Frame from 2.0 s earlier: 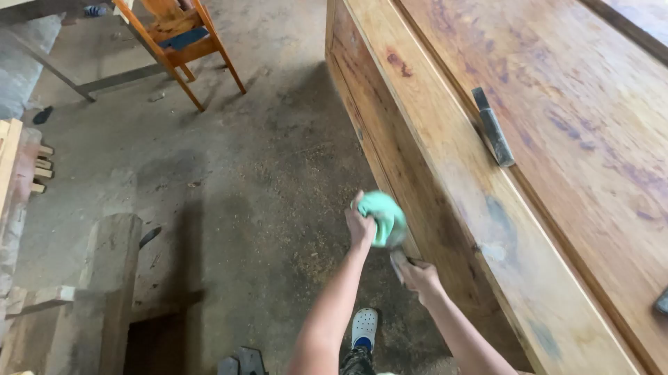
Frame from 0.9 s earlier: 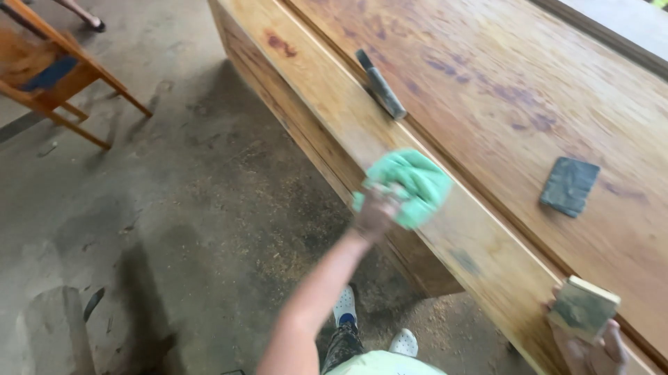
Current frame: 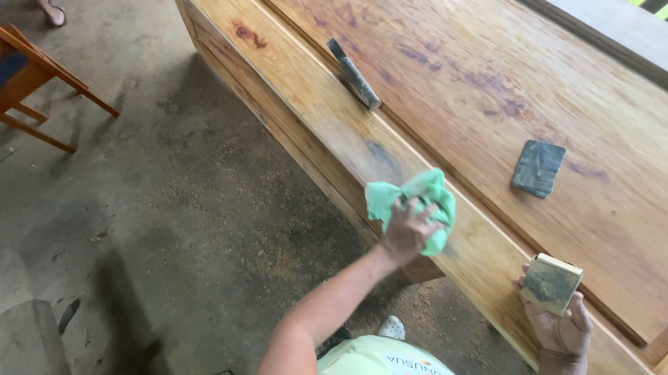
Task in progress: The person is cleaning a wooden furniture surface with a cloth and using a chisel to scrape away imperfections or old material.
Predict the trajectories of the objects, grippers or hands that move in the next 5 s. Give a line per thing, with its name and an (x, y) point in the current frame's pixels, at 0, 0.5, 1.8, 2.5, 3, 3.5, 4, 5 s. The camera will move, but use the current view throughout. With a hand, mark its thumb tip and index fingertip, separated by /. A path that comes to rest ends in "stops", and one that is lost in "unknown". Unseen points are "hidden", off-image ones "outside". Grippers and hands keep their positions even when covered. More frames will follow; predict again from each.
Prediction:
green cloth: (415, 208) (278, 109) (274, 66) stops
square wooden sanding block: (551, 283) (553, 284) (469, 240) (456, 185) (444, 171) (435, 169) (439, 164) (424, 159)
dark-handled chisel: (354, 75) (354, 75) (354, 75) (354, 75) (354, 75) (331, 81) (331, 114) (369, 240)
left hand: (441, 219)/(441, 216) (247, 100)/(246, 98) (377, 220)/(378, 193) (384, 233)/(387, 217) (377, 99)/(360, 84) (353, 89)/(328, 78) (332, 128)/(331, 117) (379, 248)/(360, 234)
right hand: (575, 297)/(554, 262) (576, 296)/(562, 261) (496, 249)/(482, 237) (481, 181)/(461, 179) (456, 154)/(451, 161) (448, 149)/(443, 152) (455, 151)/(450, 149) (349, 212)/(363, 171)

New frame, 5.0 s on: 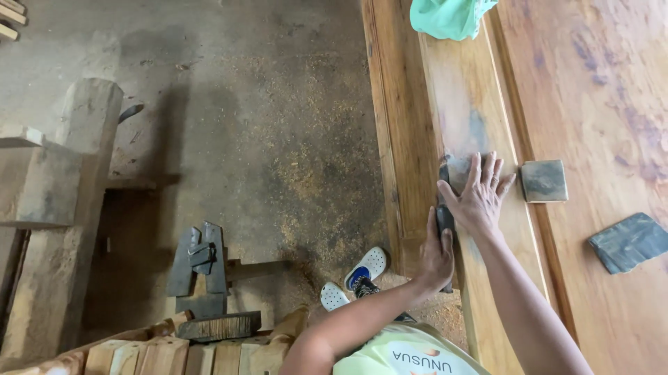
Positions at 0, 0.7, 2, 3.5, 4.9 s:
right hand: (438, 183)/(478, 155) (440, 176)/(478, 152) (439, 174)/(476, 146) (448, 178)/(475, 155) (459, 173)/(472, 158)

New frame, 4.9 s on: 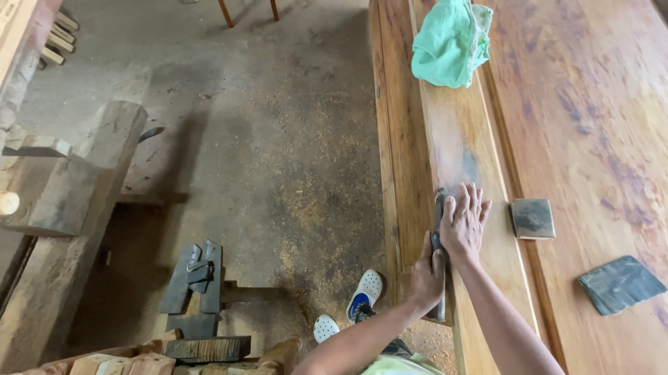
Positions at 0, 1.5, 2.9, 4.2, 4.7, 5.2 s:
dark-handled chisel: (437, 242) (392, 277) (387, 207) (434, 110) (473, 88) (460, 87)
left hand: (437, 253)/(427, 233) (401, 253)/(403, 268) (385, 223)/(385, 213) (423, 103)/(447, 109) (453, 79)/(488, 95) (440, 76)/(471, 92)
right hand: (449, 200)/(462, 187) (432, 192)/(464, 173) (438, 196)/(459, 177) (466, 200)/(472, 189) unknown

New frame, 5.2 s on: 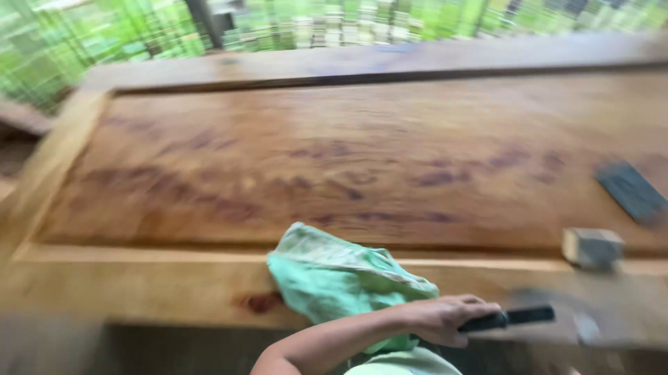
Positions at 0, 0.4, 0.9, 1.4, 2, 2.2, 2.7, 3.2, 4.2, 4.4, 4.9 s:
dark-handled chisel: (491, 321) (514, 344) (540, 358) (545, 357) stops
left hand: (462, 339)/(496, 308) (470, 351)/(506, 329) (489, 361)/(529, 343) (484, 355)/(516, 337) (480, 351)/(514, 335) (480, 351)/(514, 335) (478, 351)/(513, 335) (480, 350)/(512, 335) (497, 356)/(525, 341) (490, 353)/(519, 336) (491, 354)/(520, 339)
right hand: outside/(534, 361) (568, 374)/(544, 353) (570, 350)/(570, 349) (582, 360)/(582, 350) (588, 362)/(586, 358) (596, 365)/(590, 360) (590, 364)/(591, 356) (588, 367)/(591, 357) (587, 366)/(573, 348) (588, 365)/(587, 352) (595, 367)/(593, 357)

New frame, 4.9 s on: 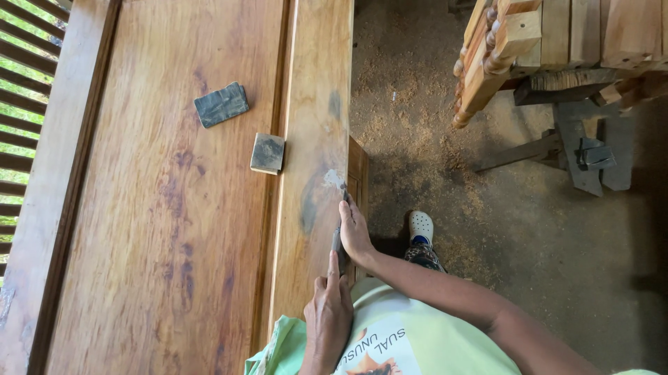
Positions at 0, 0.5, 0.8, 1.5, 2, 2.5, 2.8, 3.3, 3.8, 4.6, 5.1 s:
right hand: (343, 204)/(341, 194) (344, 204)/(345, 194) (344, 204)/(345, 194) (343, 209)/(340, 196) (342, 208)/(340, 197) (345, 207)/(339, 203) (345, 206)/(338, 208) (342, 201)/(346, 193) (342, 200)/(348, 192) (343, 204)/(337, 194) (345, 205)/(338, 195)

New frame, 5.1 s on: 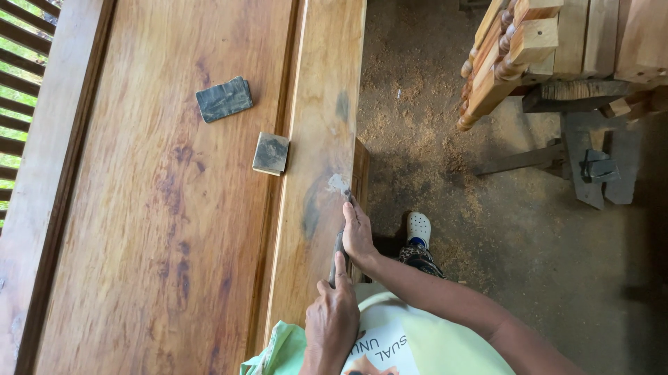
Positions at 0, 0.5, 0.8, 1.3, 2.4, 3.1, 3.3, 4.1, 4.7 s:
right hand: (349, 206)/(342, 195) (348, 207)/(342, 198) (349, 208)/(341, 199) (349, 208)/(346, 197) (348, 205)/(342, 196) (348, 205)/(344, 200) (349, 205)/(344, 200) (340, 225)/(341, 209) (346, 210)/(343, 195)

